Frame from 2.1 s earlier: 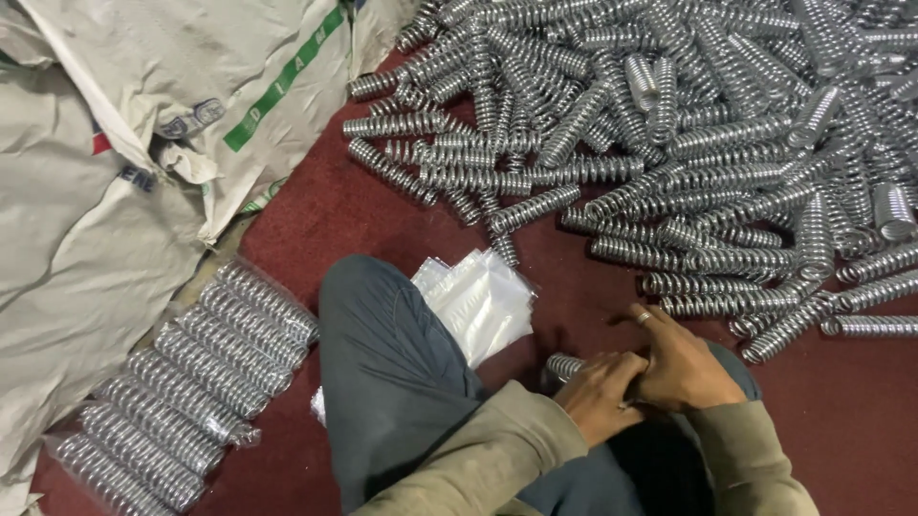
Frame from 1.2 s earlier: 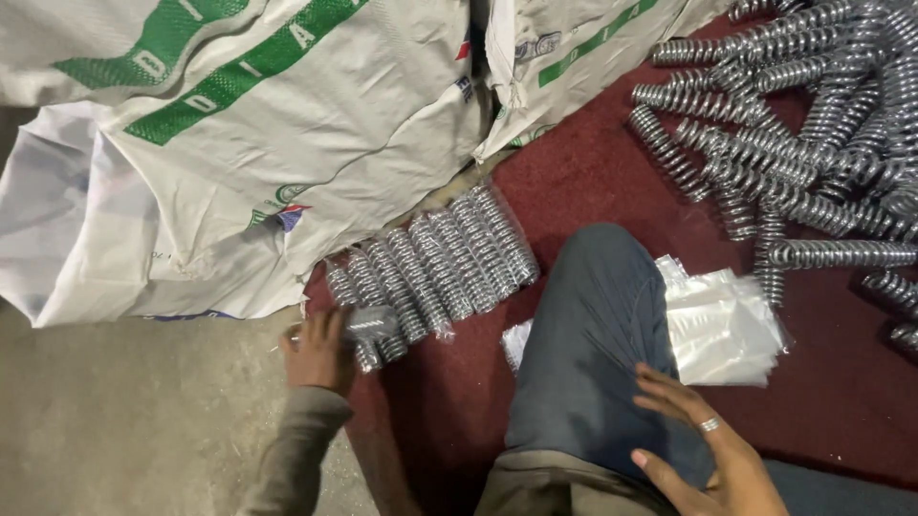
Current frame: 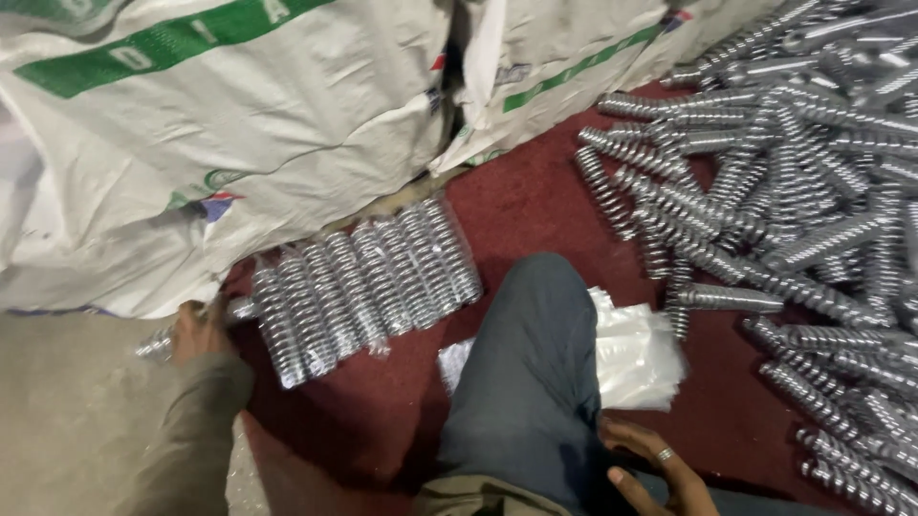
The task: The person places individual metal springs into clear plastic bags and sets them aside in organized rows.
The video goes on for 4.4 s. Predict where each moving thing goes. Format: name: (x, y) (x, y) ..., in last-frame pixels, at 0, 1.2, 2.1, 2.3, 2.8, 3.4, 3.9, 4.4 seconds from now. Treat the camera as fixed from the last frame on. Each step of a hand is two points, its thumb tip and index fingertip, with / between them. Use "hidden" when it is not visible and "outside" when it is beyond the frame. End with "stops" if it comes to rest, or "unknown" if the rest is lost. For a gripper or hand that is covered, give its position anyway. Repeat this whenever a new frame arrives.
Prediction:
metal coil spring: (729, 298) (786, 381) (813, 384) (813, 384) (813, 384) (813, 384) (799, 364) (888, 461)
clear plastic bag: hidden (649, 336) (912, 463) (876, 511) (818, 480) (753, 370) (799, 354) (869, 458)
left hand: (223, 367)/(228, 297) (608, 315)/(608, 310) (800, 444)/(818, 410) (777, 455)/(790, 477) (780, 400)/(774, 429) (709, 354)/(702, 348) (755, 401)/(721, 367) (828, 473)/(811, 451)
right hand: (612, 472)/(606, 428) (780, 387)/(816, 372) (837, 454)/(843, 432) (879, 472)/(849, 470) (812, 451)/(802, 455) (731, 391)/(741, 381) (702, 425)/(749, 389) (820, 471)/(810, 452)

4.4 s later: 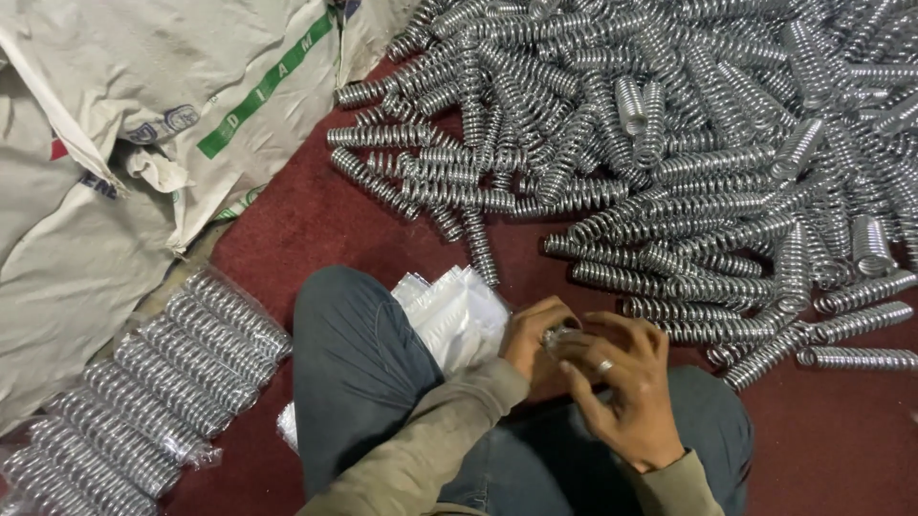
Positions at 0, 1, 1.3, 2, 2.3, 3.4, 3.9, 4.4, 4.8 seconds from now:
metal coil spring: (561, 341) (51, 515) outside outside outside stops
metal coil spring: (479, 247) (479, 247) (479, 247) (479, 247) (485, 254) (569, 311) (569, 311) (569, 311) (568, 323)
clear plastic bag: (561, 341) (70, 509) outside outside outside stops
clear plastic bag: hidden hidden hidden hidden hidden (581, 388) (574, 440) (568, 335) (565, 317)
left hand: (588, 355)/(578, 339) outside/(21, 499) outside outside (168, 367)/(150, 340) (560, 362)/(570, 355) (538, 332)/(555, 355) (533, 301)/(526, 304) (555, 340)/(551, 301)
right hand: (562, 364)/(552, 350) (401, 476)/(390, 388) (463, 457)/(448, 400) (478, 266)/(503, 241) (472, 266)/(487, 254) (637, 350)/(630, 362) (596, 368)/(594, 373) (566, 319)/(577, 317) (556, 350)/(562, 324)

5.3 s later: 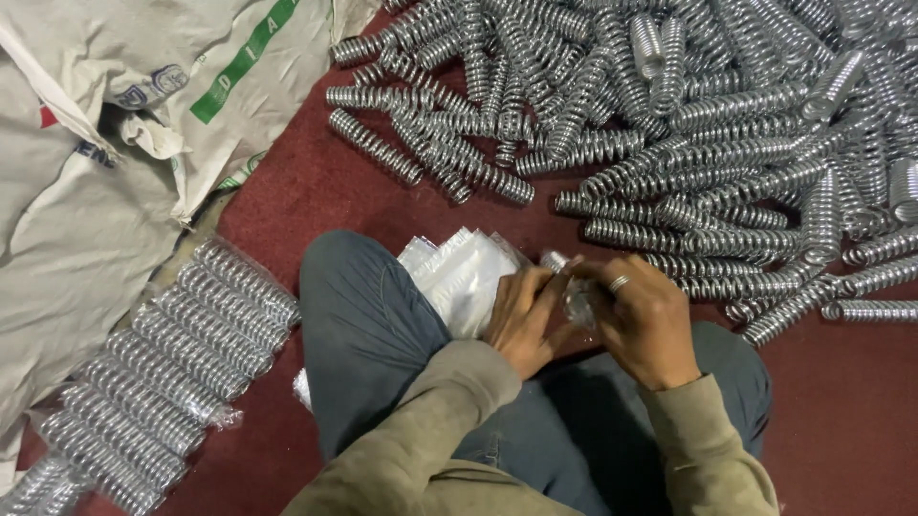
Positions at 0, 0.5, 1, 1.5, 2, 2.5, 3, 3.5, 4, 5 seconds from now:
metal coil spring: (571, 287) (560, 329) (252, 427) outside outside outside stops
metal coil spring: (492, 175) (492, 175) (492, 175) (492, 175) (492, 175) (461, 182) (564, 249) (564, 251) (564, 251) (566, 260)
clear plastic bag: (574, 292) (565, 329) (270, 419) outside outside outside stops
clear plastic bag: hidden hidden hidden hidden hidden hidden (459, 265) (554, 337) (557, 396) (569, 269)
left hand: (574, 321)/(575, 273) (614, 369)/(615, 321) (251, 464)/(246, 410) outside (81, 511)/(57, 480) (437, 256)/(427, 236) (426, 238)/(432, 238) (554, 305)/(555, 296) (579, 321)/(580, 323) (555, 279)/(539, 245)
right hand: (590, 290)/(575, 278) (612, 336)/(596, 283) (372, 470)/(372, 403) (444, 425)/(435, 392) (475, 331)/(473, 322) (470, 215)/(489, 193) (532, 265)/(550, 237) (592, 303)/(595, 302) (612, 301)/(613, 321) (568, 295)/(569, 273)

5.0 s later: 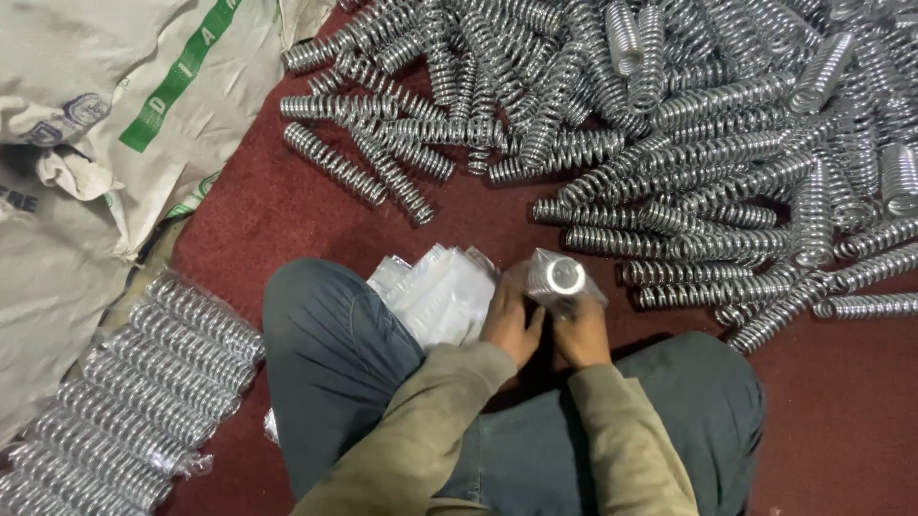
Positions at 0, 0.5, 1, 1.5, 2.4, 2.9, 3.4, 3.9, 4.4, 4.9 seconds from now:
metal coil spring: (555, 277) (536, 291) (544, 360) (296, 476) outside outside outside hidden hidden hidden
metal coil spring: (392, 176) (392, 176) (392, 176) (392, 176) (392, 176) (392, 176) (392, 176) (387, 167) (543, 253) (556, 290)
clear plastic bag: (559, 282) (537, 290) (547, 356) (305, 469) outside outside outside hidden hidden hidden
clear plastic bag: hidden hidden hidden hidden hidden hidden hidden hidden (454, 286) (532, 284)
left hand: (543, 303)/(525, 265) (535, 338)/(517, 287) (596, 395)/(597, 360) (273, 502)/(301, 453) outside outside (167, 410)/(112, 398) (364, 256)/(357, 253) (438, 281)/(422, 269) (467, 263)/(492, 245)
right hand: (559, 313)/(559, 289) (559, 309)/(546, 286) (589, 373)/(588, 334) (417, 514)/(411, 447) unknown

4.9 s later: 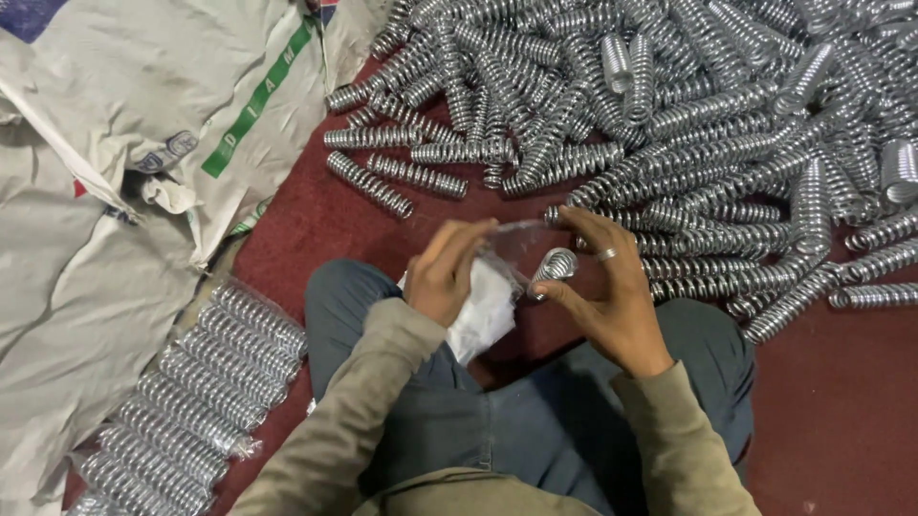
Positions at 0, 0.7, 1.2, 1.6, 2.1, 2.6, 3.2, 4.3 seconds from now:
metal coil spring: (552, 272) (552, 272) (552, 272) (553, 282) (542, 284) (563, 298) (250, 291) (267, 289)
metal coil spring: (369, 185) (369, 185) (369, 185) (369, 185) (369, 185) (369, 185) (369, 185) (484, 211)
clear plastic bag: (522, 255) (538, 387) (546, 292) (548, 284) (545, 290) (565, 303) (253, 292) (267, 289)
left hand: (470, 243)/(489, 226) (523, 311)/(538, 334) (517, 297)/(523, 284) (551, 312)/(533, 284) (544, 325)/(543, 274) (574, 331)/(578, 288) (311, 328)/(303, 300) (431, 268)/(420, 267)
right hand: (531, 282)/(557, 214) (571, 329)/(570, 343) (556, 276)/(557, 280) (556, 312)/(557, 285) (553, 293)/(544, 284) (586, 305)/(571, 268) (529, 354)/(524, 340) (450, 196)/(486, 189)

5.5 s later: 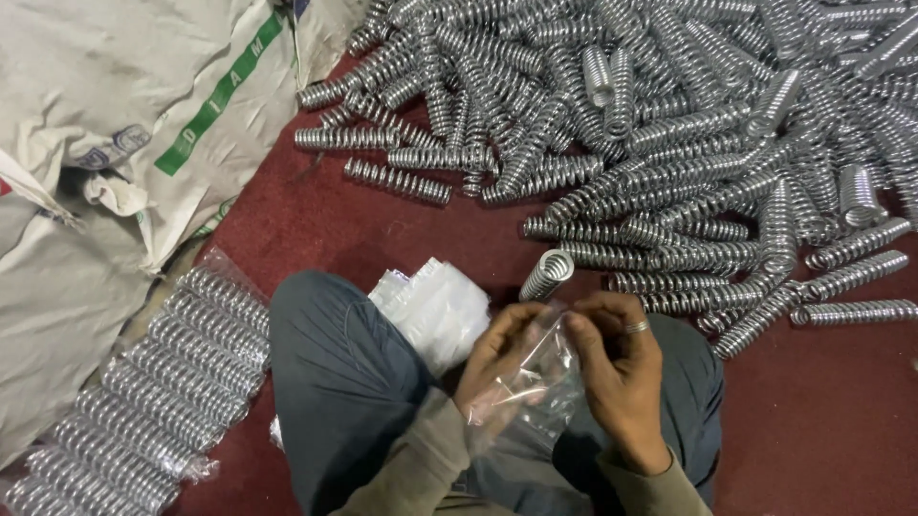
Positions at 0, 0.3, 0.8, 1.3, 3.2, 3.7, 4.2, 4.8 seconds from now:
metal coil spring: (545, 277) (545, 277) (545, 277) (541, 280) (246, 271) stops
clear plastic bag: (528, 390) (517, 418) (514, 325) (544, 272) (250, 270) stops
left hand: (538, 329)/(549, 322) (525, 345)/(538, 358) (517, 278)/(513, 279) (539, 304)/(521, 276) (289, 305)/(288, 283) (260, 364)/(227, 327) (304, 409)/(305, 388) (276, 422)/(273, 403)
right hand: (580, 316)/(580, 314) (575, 350)/(576, 352) (561, 281)/(560, 280) (541, 323)/(543, 291) unknown

